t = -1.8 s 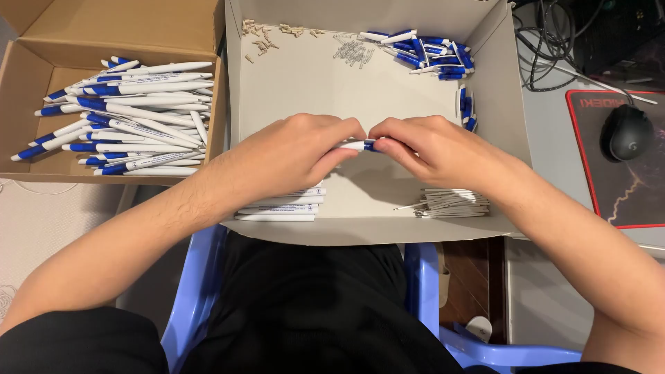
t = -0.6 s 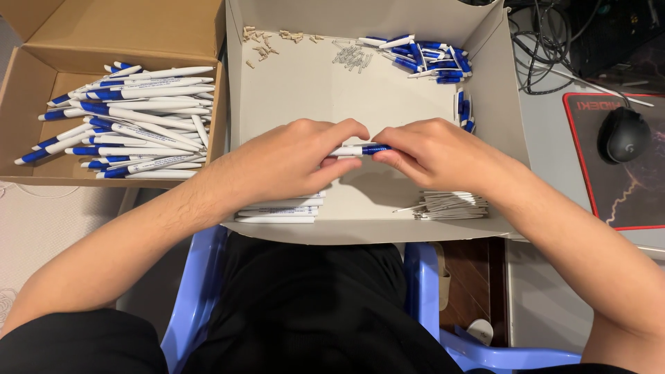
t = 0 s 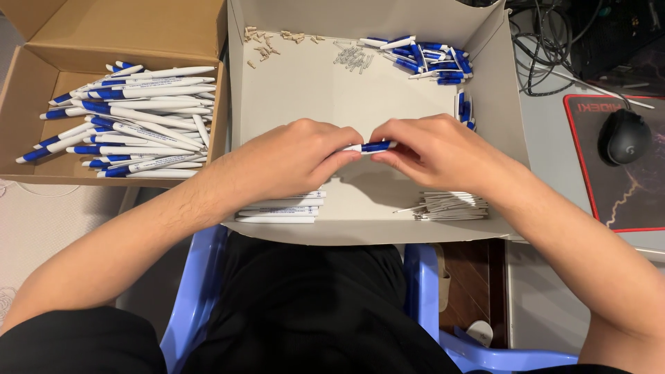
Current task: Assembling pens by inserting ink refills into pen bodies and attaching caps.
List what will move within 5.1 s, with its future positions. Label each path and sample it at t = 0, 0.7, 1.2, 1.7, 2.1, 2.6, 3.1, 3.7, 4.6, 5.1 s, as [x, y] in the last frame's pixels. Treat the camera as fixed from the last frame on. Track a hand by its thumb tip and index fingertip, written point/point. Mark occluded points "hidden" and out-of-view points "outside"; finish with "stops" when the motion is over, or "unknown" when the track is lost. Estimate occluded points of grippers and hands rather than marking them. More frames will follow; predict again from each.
white pen with blue cap: [341, 150] [341, 149] [342, 152] [341, 156] [342, 153] [344, 154] [342, 154] [344, 159] [344, 157] [328, 122]
left hand: [355, 153]/[351, 157] [351, 154]/[354, 152] [354, 154]/[356, 152] [353, 165]/[352, 159] [354, 167]/[352, 160] [354, 160]/[349, 164] [348, 151]/[341, 167] [353, 166]/[344, 172] [357, 161]/[340, 170] [351, 132]/[346, 140]
right hand: [380, 152]/[378, 146] [380, 151]/[383, 150] [375, 156]/[379, 149] [380, 151]/[394, 164] [382, 150]/[389, 154] [379, 156]/[383, 153] [381, 159]/[375, 151] [377, 156]/[394, 166] [379, 154]/[388, 162] [396, 133]/[384, 136]

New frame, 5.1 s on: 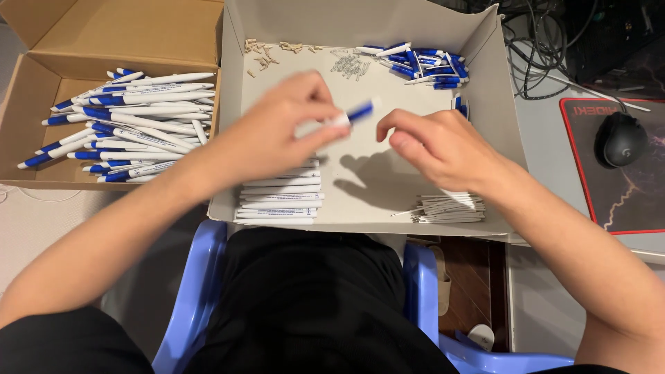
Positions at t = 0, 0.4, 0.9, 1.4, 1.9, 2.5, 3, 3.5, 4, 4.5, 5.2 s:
white pen with blue cap: [326, 125] [264, 62] [85, 70] [100, 95] [113, 109] [151, 118] hidden hidden hidden hidden hidden
white pen barrel: hidden [281, 156] [281, 156] [281, 156] [281, 156] [281, 156] [281, 156] [280, 140] stops
white pen barrel: hidden [282, 164] [282, 164] [282, 164] [282, 164] [282, 164] [282, 164] [278, 147] stops
thin white ink refill: hidden hidden hidden hidden hidden hidden hidden [446, 178] [425, 152] [422, 141] [421, 143]
left hand: [348, 134]/[344, 143] [279, 70]/[285, 35] [85, 33]/[51, 35] [107, 73]/[62, 58] [108, 75]/[52, 79] [141, 101]/[75, 108] [293, 70]/[296, 64] [294, 126]/[296, 135] [324, 70]/[314, 63] [329, 61]/[324, 64] [332, 58]/[343, 49]
right hand: [393, 136]/[382, 139] [387, 138]/[405, 150] [407, 115]/[419, 133] [458, 103]/[457, 111] [454, 157]/[452, 165] [439, 188]/[445, 198] [439, 189]/[442, 196] [435, 180]/[438, 184] [408, 155]/[412, 153] [407, 144]/[407, 142] [408, 145]/[407, 144]

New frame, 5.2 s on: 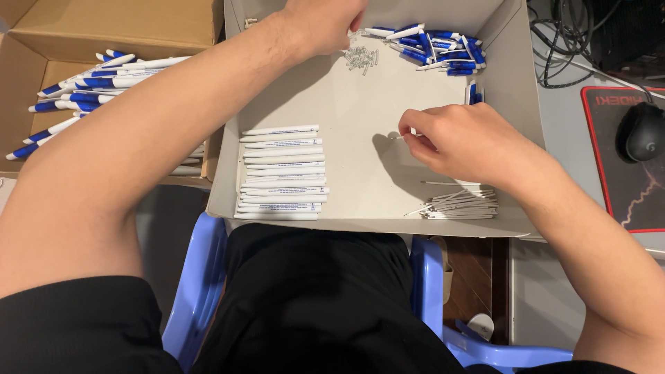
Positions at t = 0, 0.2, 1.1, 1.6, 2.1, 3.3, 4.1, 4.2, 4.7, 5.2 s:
white pen barrel: [281, 129] [281, 129] [281, 129] [281, 129] [281, 129] [282, 128] [278, 108] [283, 109] [342, 127] [344, 128]
thin white ink refill: [430, 135] [430, 135] [427, 104] [422, 108] [422, 109] [423, 111] [419, 111] [421, 109] [408, 115] [404, 116]
small metal spring: [350, 36] [350, 40] [380, 90] [387, 101] [390, 105] [396, 110] [391, 110] [393, 109] hidden hidden
left hand: [335, 42]/[348, 32] [339, 37]/[350, 36] [373, 86]/[374, 84] [380, 97]/[381, 97] [381, 101]/[382, 100] [294, 117]/[303, 125] [281, 98]/[286, 103] [283, 97]/[290, 104] [348, 129]/[351, 124] [350, 132]/[354, 126]
right hand: [416, 137]/[415, 136] [417, 137]/[414, 136] [419, 109]/[414, 103] [414, 114]/[408, 106] [417, 114]/[409, 110] [414, 116]/[423, 117] [412, 112]/[409, 112] [414, 110]/[411, 110] [408, 110]/[403, 113] [408, 111]/[404, 117]

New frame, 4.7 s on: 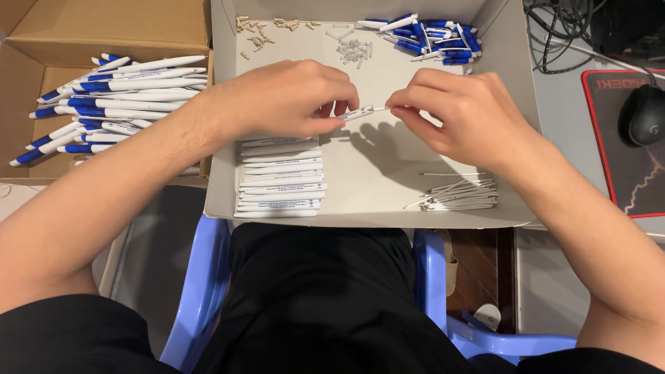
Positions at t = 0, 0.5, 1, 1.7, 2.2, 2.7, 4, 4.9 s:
white pen barrel: [335, 121] [337, 122] [342, 123] [345, 104] [347, 106] [347, 109] [349, 97] [402, 89]
thin white ink refill: [400, 106] [397, 107] [381, 111] hidden hidden hidden hidden hidden
blue pen cap with white clip: hidden hidden hidden [466, 123] hidden hidden [424, 104] [395, 112]
left hand: [341, 123]/[344, 118] [343, 126]/[347, 119] [349, 124]/[354, 120] [341, 107]/[379, 72] [339, 104]/[368, 89] [341, 113]/[359, 90] [354, 102]/[362, 72] [300, 22]/[300, 21]
right hand: [400, 100]/[395, 104] [401, 102]/[396, 109] [400, 115]/[377, 95] [482, 110]/[463, 111] [497, 112]/[480, 122] [492, 114]/[478, 121] [429, 116]/[415, 105] [390, 124]/[382, 122]

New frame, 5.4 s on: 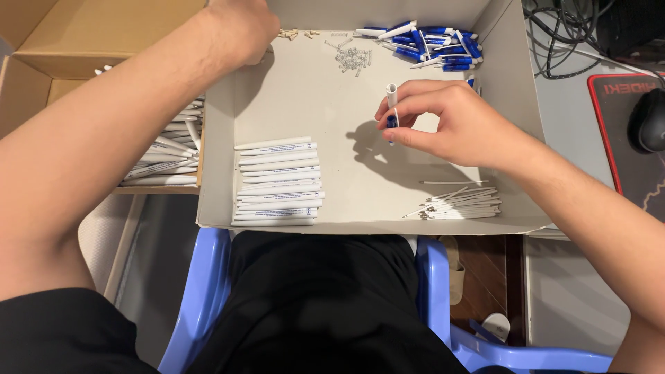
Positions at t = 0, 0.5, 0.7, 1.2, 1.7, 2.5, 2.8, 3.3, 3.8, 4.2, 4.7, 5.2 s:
white pen barrel: [392, 101] [395, 95] [395, 93] hidden hidden hidden [392, 98] [393, 97] [385, 109] [364, 102] [323, 137] [324, 140]
blue pen cap with white clip: [392, 123] [394, 118] [393, 117] [389, 122] [389, 129] [391, 125] [392, 124] [391, 125] [389, 136] [398, 137] [393, 130] [390, 136]
small beige clicker piece: hidden [284, 38] [348, 61] hidden hidden hidden hidden hidden hidden hidden hidden hidden
left hand: [232, 51]/[238, 54] [266, 38]/[273, 42] [337, 64]/[345, 59] [364, 103]/[366, 109] [372, 111]/[374, 111] [387, 129]/[374, 117] [389, 131]/[375, 129] [382, 129]/[378, 126] [383, 115]/[383, 86] [363, 114]/[362, 106] [340, 138]/[354, 132] [342, 143]/[352, 139]
right hand: [387, 134]/[383, 135] [387, 130]/[384, 132] [387, 129]/[383, 129] [385, 137]/[384, 133] [385, 144]/[377, 133] [385, 142]/[380, 140] [386, 140]/[379, 134] [386, 141]/[380, 133] [385, 151]/[377, 145] [393, 149]/[389, 151] [395, 141]/[370, 120] [392, 148]/[383, 132]

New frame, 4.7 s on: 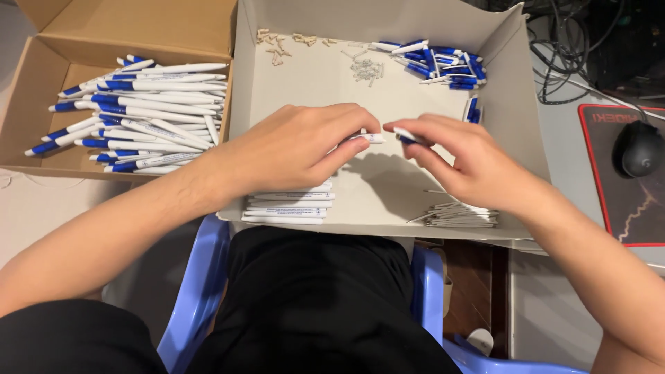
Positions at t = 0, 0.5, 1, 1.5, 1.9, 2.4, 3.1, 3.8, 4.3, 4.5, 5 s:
white pen barrel: [345, 139] [344, 142] [341, 146] [337, 156] [347, 159] [347, 153] [346, 152] [350, 155] stops
blue pen cap with white clip: [409, 137] [405, 143] [395, 148] [393, 156] [396, 161] [395, 154] [394, 155] [393, 158] [398, 158] stops
left hand: [363, 141]/[373, 136] [363, 145]/[370, 144] [366, 152]/[372, 149] [365, 163]/[372, 153] [370, 166]/[379, 157] [369, 159]/[378, 153] [369, 161]/[380, 151] [371, 165]/[385, 154] [372, 173]/[381, 154] [373, 168]/[370, 165] [372, 172]/[382, 151]
right hand: [411, 148]/[388, 127] [406, 155]/[399, 138] [400, 160]/[390, 145] [397, 169]/[394, 142] [404, 161]/[401, 153] [398, 167]/[396, 147] [397, 169]/[394, 147] [396, 165]/[403, 154] [398, 160]/[410, 161] stops

